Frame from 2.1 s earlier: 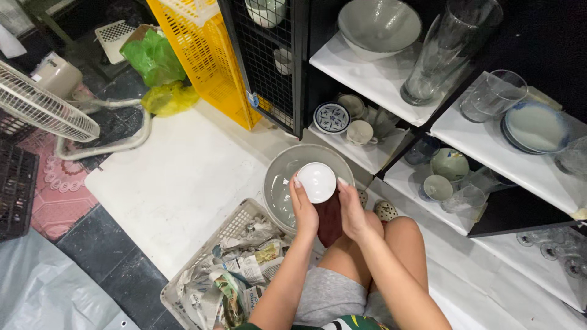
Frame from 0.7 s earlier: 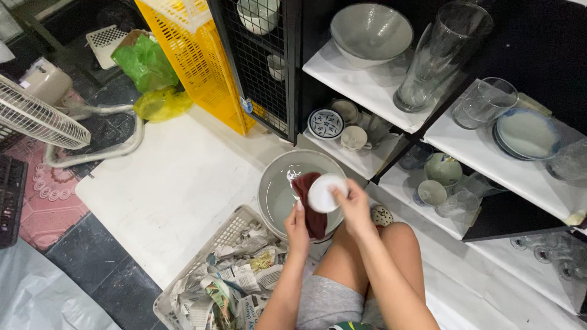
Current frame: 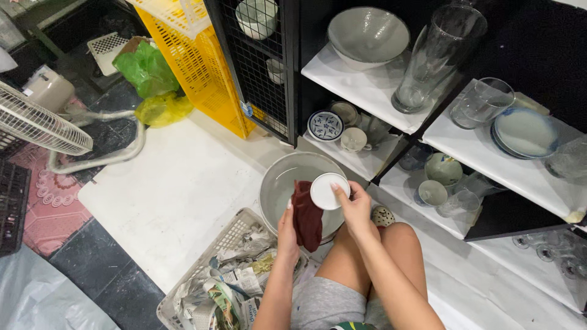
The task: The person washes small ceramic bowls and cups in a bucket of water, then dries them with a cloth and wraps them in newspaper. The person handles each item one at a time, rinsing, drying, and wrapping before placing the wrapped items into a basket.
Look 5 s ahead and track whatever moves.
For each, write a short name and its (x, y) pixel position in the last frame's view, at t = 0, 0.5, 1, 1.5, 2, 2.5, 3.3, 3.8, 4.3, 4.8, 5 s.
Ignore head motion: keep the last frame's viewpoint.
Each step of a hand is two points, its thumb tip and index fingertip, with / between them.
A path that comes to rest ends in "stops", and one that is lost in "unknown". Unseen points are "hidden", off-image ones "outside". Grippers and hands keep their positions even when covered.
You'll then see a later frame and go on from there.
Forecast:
small white saucer: (329, 191) (331, 197) (324, 209) (329, 214) (329, 209) (329, 205) (303, 227) (304, 229) (302, 228) (312, 226) (361, 231)
dark red cloth: (306, 215) (296, 208) (326, 130) (378, 91) (374, 84) (374, 94) stops
small crumpled newspaper sheet: hidden hidden hidden hidden hidden hidden hidden hidden (231, 251) (238, 209) (254, 195)
left hand: (289, 206)/(300, 199) (278, 196)/(290, 193) (328, 139)/(329, 108) (376, 108)/(388, 79) (389, 103)/(382, 84) (322, 156)/(325, 141) (249, 269)/(244, 260) (233, 255)/(223, 238) (232, 250)/(225, 244) (196, 229)/(189, 224) (219, 230)/(217, 217)
right hand: (333, 189)/(333, 187) (338, 195)/(340, 193) (329, 207)/(330, 203) (333, 210)/(334, 207) (333, 205)/(332, 202) (335, 202)/(335, 198) (309, 227)/(311, 222) (308, 230)/(314, 228) (307, 227)/(312, 227) (319, 227)/(321, 223) (367, 238)/(365, 225)

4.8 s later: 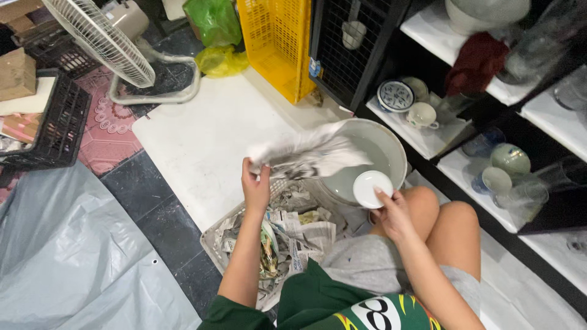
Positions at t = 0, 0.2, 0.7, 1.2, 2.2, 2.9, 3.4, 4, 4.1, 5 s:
small white saucer: (372, 189) (432, 197) (575, 279) (503, 251) (476, 243) (416, 212) hidden hidden hidden hidden
small crumpled newspaper sheet: (307, 156) (334, 142) (464, 185) (488, 211) (422, 213) (408, 212) (424, 210) (439, 223) (436, 222) (437, 213)
left hand: (266, 166)/(259, 160) (295, 168)/(293, 157) (433, 232)/(434, 201) (421, 271)/(423, 256) (391, 219)/(388, 214) (389, 221)/(381, 213) (414, 242)/(415, 222) (419, 249)/(432, 237) (420, 250)/(422, 241) (421, 239)/(411, 232)
right hand: (380, 191)/(381, 189) (439, 203)/(437, 193) (586, 286)/(574, 265) (520, 256)/(508, 236) (490, 250)/(484, 246) (421, 211)/(431, 208) (428, 215)/(444, 204) (459, 228)/(451, 223) (455, 231)/(450, 221) (431, 236)/(461, 227)

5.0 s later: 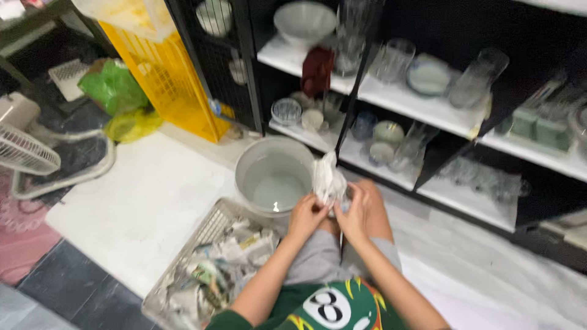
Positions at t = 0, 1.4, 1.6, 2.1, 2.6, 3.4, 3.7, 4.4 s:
small crumpled newspaper sheet: (329, 182) (336, 200) (333, 200) (300, 198) (222, 206) (236, 220) stops
left hand: (328, 209)/(320, 206) (335, 213)/(335, 198) (336, 214)/(334, 200) (296, 201)/(294, 192) (224, 204)/(220, 206) (247, 236)/(244, 231) (242, 233)/(239, 224) (259, 249)/(255, 240)
right hand: (336, 203)/(350, 187) (347, 194)/(338, 181) (345, 190)/(336, 183) (310, 192)/(310, 178) (277, 201)/(277, 197) (277, 208)/(277, 203) (273, 208)/(272, 204) (275, 216)/(276, 212)

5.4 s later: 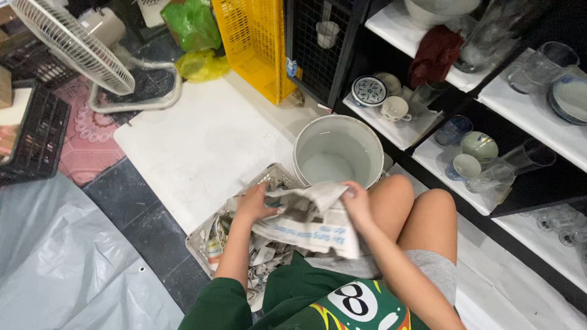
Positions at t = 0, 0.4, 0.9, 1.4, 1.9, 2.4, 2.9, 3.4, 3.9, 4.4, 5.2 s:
large newspaper sheet with blue headline: (310, 220) (370, 211) (412, 205) (436, 223) (450, 251) (451, 246) (403, 232) (382, 220) (373, 218) (394, 204) (357, 190)
crumpled newspaper scrap: hidden (260, 225) (279, 199) (297, 223) (297, 223) (297, 223) (297, 223) (297, 223) (297, 223) (297, 223) hidden
left hand: (279, 214)/(266, 179) (283, 240)/(265, 223) (298, 200)/(294, 194) (407, 247)/(410, 238) (427, 265)/(455, 252) (453, 268)/(434, 212) (410, 218)/(389, 194) (337, 201)/(332, 182) (351, 219)/(359, 214) (371, 225)/(399, 219) (322, 195)/(307, 165)
right hand: (339, 192)/(340, 184) (414, 180)/(412, 182) (477, 214)/(471, 217) (501, 247)/(494, 238) (499, 263)/(500, 255) (536, 256)/(532, 230) (432, 246)/(423, 223) (403, 230)/(419, 217) (421, 222)/(428, 204) (433, 214)/(420, 197) (370, 214)/(364, 202)

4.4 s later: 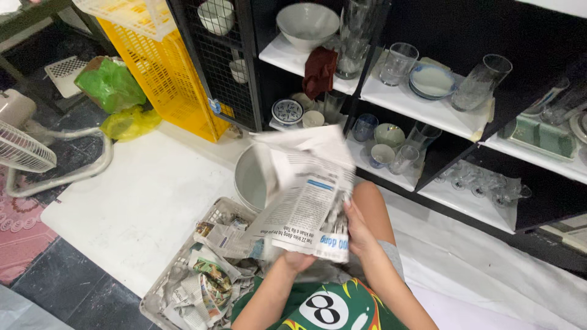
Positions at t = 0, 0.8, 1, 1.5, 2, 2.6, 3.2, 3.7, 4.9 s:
large newspaper sheet with blue headline: (305, 197) (279, 194) (250, 215) (238, 245) (236, 236) stops
small blue-rimmed dish: (432, 80) (432, 80) (432, 80) (432, 80) (432, 80) (432, 80) (433, 76) (429, 80) (266, 184)
left hand: (299, 222)/(322, 210) (251, 207)/(234, 184) (224, 218)/(214, 211) (237, 245)/(226, 234) (228, 230)/(230, 224) (281, 175)/(284, 170) (372, 140)/(379, 139) (391, 134)/(398, 133) (267, 187)/(268, 183)
right hand: (344, 198)/(335, 187) (298, 213)/(293, 204) (286, 219)/(291, 200) (298, 202)/(311, 182) (346, 182)/(341, 173) (418, 138)/(417, 131) (433, 92)/(437, 80) (436, 90)/(437, 87) (292, 177)/(289, 170)

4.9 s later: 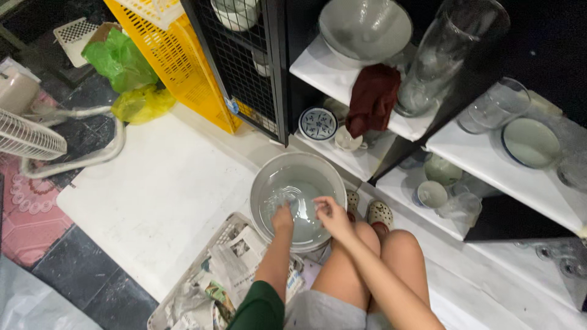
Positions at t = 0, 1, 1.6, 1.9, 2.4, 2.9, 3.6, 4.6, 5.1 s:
dark red cloth: (372, 99) (372, 99) (372, 99) (372, 99) (372, 99) (372, 99) (372, 100) (296, 191) (289, 203)
small blue-rimmed dish: (286, 199) (294, 201) (301, 208) (312, 197) (301, 197) (296, 206) (292, 197) (302, 201) (286, 188)
left hand: (287, 207)/(288, 202) (287, 207)/(292, 201) (293, 200)/(292, 203) (293, 197)/(285, 194) (297, 195)/(297, 195) (288, 202)/(290, 195) (276, 196)/(274, 190) (283, 196)/(299, 192) (268, 200)/(284, 187)
right hand: (319, 212)/(315, 202) (319, 206)/(317, 203) (295, 207)/(294, 212) (316, 200)/(315, 199) (309, 188)/(307, 194) (310, 201)/(315, 197) (364, 120)/(365, 123) (293, 212)/(295, 198) (286, 225)/(286, 211)

